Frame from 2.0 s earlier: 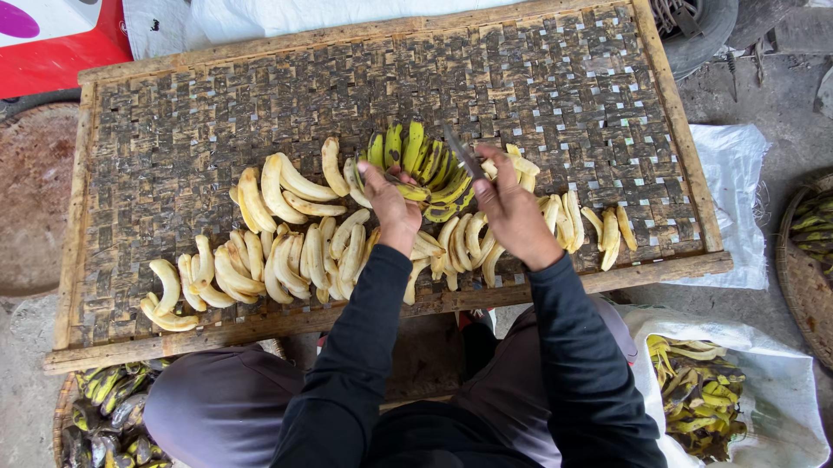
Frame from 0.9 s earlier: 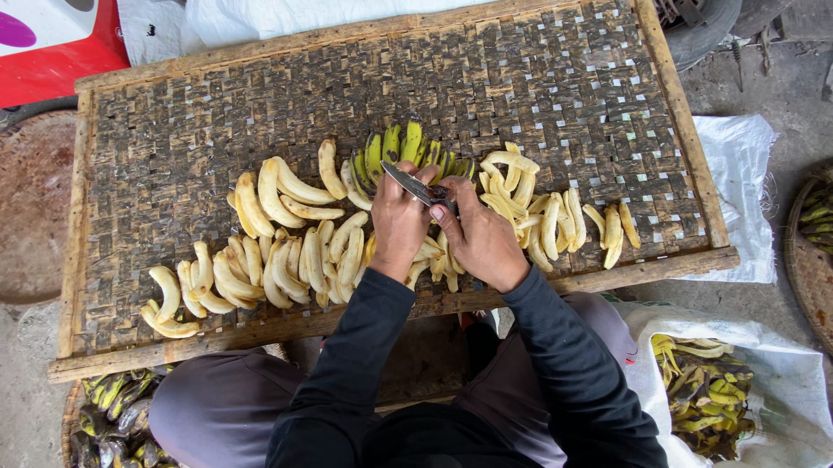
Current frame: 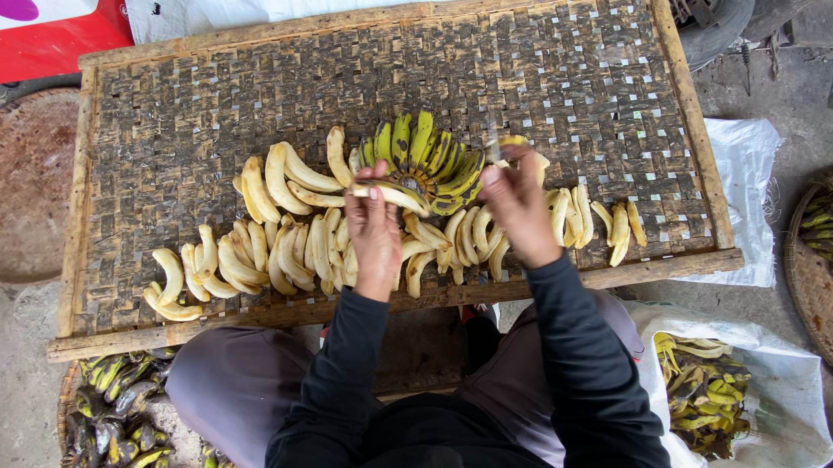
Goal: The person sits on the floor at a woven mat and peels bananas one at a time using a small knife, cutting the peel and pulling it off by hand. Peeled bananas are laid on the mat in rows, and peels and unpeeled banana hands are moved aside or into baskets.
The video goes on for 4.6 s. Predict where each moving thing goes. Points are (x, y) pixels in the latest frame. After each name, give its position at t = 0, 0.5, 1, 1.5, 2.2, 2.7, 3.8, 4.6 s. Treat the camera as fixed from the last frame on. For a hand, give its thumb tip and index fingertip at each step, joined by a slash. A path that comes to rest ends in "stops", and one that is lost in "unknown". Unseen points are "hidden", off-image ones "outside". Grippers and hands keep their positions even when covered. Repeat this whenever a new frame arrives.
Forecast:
small knife: (493, 146) (423, 184) (463, 183) (459, 185) (610, 306) (699, 378) (427, 292) (420, 271)
single banana: (388, 195) (410, 209) (415, 227) (415, 224) (394, 230) (394, 231) (415, 252) (426, 262)
banana peel: hidden hidden (429, 207) (430, 201) (776, 286) (707, 376) hidden hidden
left hand: (373, 186)/(366, 169) (387, 204)/(403, 189) (407, 203)/(401, 191) (388, 213)/(400, 200) (378, 204)/(388, 193) (374, 207)/(382, 194) (392, 225)/(405, 218) (410, 228)/(426, 228)
right hand: (485, 172)/(497, 152) (425, 214)/(436, 191) (442, 201)/(450, 198) (434, 207)/(447, 200) (786, 309)/(830, 306) (676, 361)/(719, 388) (444, 310)/(445, 272) (447, 293)/(446, 260)

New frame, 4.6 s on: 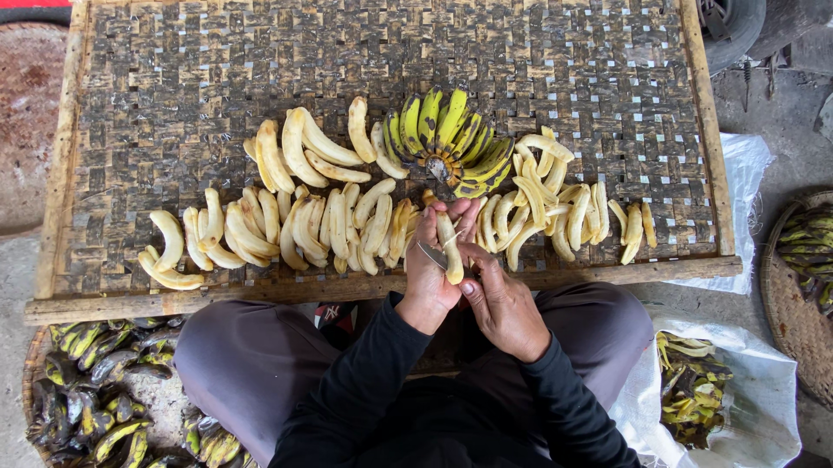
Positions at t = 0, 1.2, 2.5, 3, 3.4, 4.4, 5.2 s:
small knife: (436, 256) (594, 152) (465, 167) (470, 171) (466, 155) (473, 158) (519, 185)
single banana: (449, 247) (536, 216) (549, 203) stops
single banana: hidden hidden (457, 154) hidden hidden (440, 161) (456, 201)
left hand: (426, 212)/(442, 213) (525, 168)/(528, 161) (473, 161)/(467, 138) (474, 191)/(481, 155) (481, 186)/(478, 163) (414, 130)/(440, 127) (431, 171)/(441, 151)
right hand: (462, 280)/(464, 246) (591, 168)/(595, 129) (480, 193)/(491, 155) (486, 196)/(504, 159) (485, 180)/(493, 166) (459, 188)/(472, 159) (496, 183)/(490, 186)

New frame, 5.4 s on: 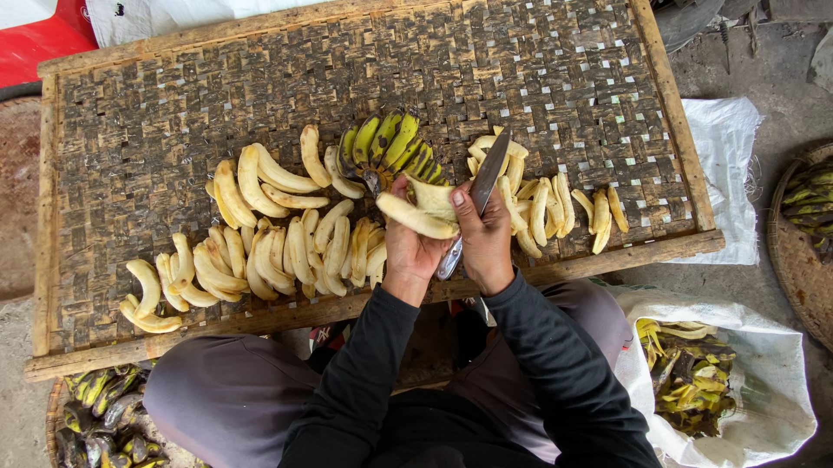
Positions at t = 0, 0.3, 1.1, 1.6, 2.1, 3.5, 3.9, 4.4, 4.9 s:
small knife: (484, 186) (500, 187) (665, 266) (777, 320) (502, 247) (409, 287) (405, 283) (385, 253) (369, 228)
single banana: (416, 217) (445, 214) (436, 226) (431, 241) (451, 260) (386, 242) (382, 244) (390, 247) (401, 251)
banana peel: (435, 196) (458, 204) hidden hidden hidden hidden hidden hidden hidden
left hand: (395, 189)/(412, 170) (446, 202)/(455, 182) (423, 204)/(432, 194) (409, 214)/(422, 200) (430, 235)/(449, 217) (346, 221)/(364, 203) (341, 224)/(359, 208) (359, 214)/(376, 213) (376, 220)/(388, 214)
right hand: (458, 194)/(457, 195) (471, 202)/(475, 197) (742, 361)/(748, 375) (735, 314)/(775, 309) (479, 263)/(472, 250) (423, 298)/(420, 259) (416, 293)/(411, 256) (406, 257)/(392, 227) (414, 245)/(387, 218)

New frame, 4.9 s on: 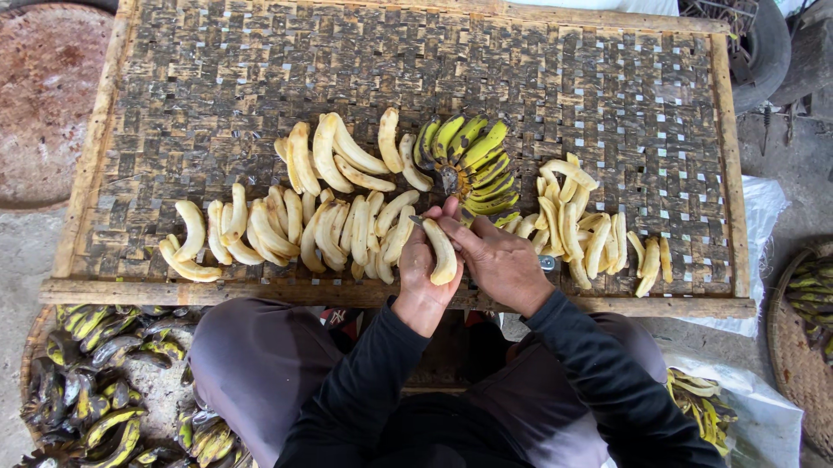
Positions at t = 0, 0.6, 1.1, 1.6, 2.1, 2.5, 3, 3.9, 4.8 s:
small knife: (422, 221) (539, 209) (588, 208) (562, 181) (461, 197) (461, 191) (546, 210) (508, 202) hidden
single banana: (441, 251) (525, 211) (576, 245) (579, 238) (585, 228) stops
single banana: hidden hidden (446, 132) (431, 127) (451, 199) (449, 197) (388, 181) (457, 223) (442, 214)
banana peel: hidden hidden hidden hidden hidden hidden (510, 188) (469, 209) (794, 286)
left hand: (418, 215)/(434, 212) (487, 166)/(478, 147) (494, 132)/(470, 123) (443, 121)/(431, 118) (460, 216)/(461, 178) (462, 220)/(461, 196) (355, 177)/(374, 158) (434, 201)/(441, 186) (431, 188)/(446, 180)
right hand: (461, 248)/(444, 216) (517, 219)/(517, 216) (571, 219)/(601, 209) (557, 191)/(561, 169) (480, 217)/(483, 184) (473, 208)/(479, 199) (564, 180)/(551, 193) (483, 205)/(481, 200) (820, 300)/(816, 304)

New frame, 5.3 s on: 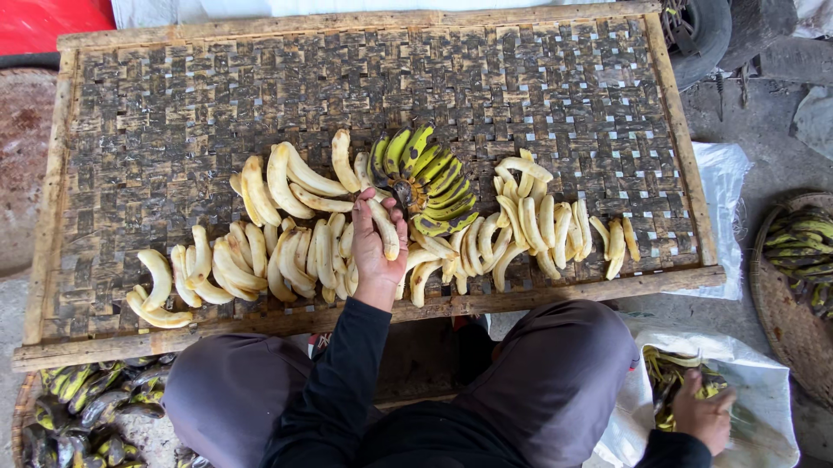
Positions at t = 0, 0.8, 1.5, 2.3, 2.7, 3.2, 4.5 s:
small knife: hidden (397, 275) (401, 248) (408, 225) (488, 193) (521, 183) (419, 213)
single banana: (384, 227) (376, 236) (410, 245) (427, 252) (467, 240) (489, 205) (489, 205)
left hand: (356, 202)/(368, 194) (346, 218)/(357, 204) (384, 212)/(402, 205) (416, 218)/(431, 210) (449, 212)/(466, 204) (440, 128)/(409, 108) (423, 227)/(424, 193)
right hand: (690, 365)/(739, 388) (415, 285)/(408, 246) (430, 266)/(424, 232) (441, 245)/(437, 220) (517, 221)/(491, 191) (532, 209)/(532, 172) (438, 234)/(445, 196)

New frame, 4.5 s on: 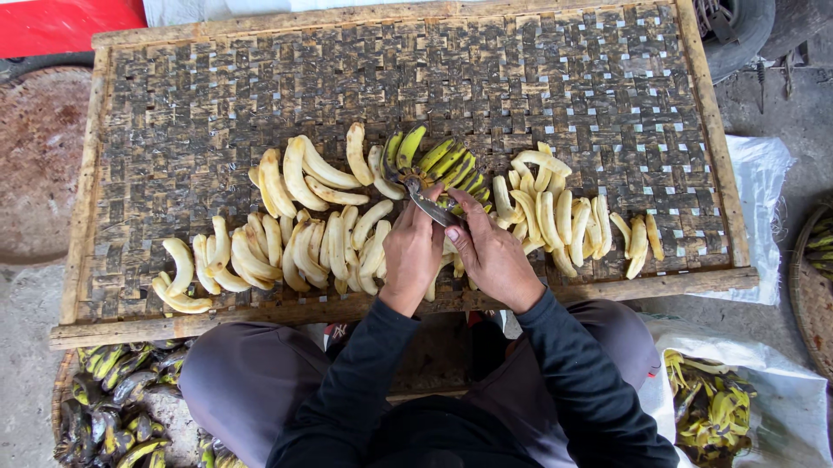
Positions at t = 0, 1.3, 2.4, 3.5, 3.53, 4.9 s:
small knife: (431, 205) (449, 216) hidden (429, 298) (429, 299) (439, 235)
single banana: (420, 208) (425, 228) (409, 228) (427, 256) (427, 257) (460, 267)
banana peel: hidden (465, 211) (793, 391) hidden hidden hidden
left hand: (436, 220)/(437, 186) (415, 227)/(429, 208) (385, 206)/(397, 190) (394, 221)/(416, 223) (394, 221)/(416, 222) (441, 231)/(465, 218)
right hand: (450, 227)/(457, 189) (442, 231)/(451, 215) (797, 373)/(819, 392) (445, 312)/(444, 270) (447, 312)/(445, 271) (466, 261)/(463, 233)

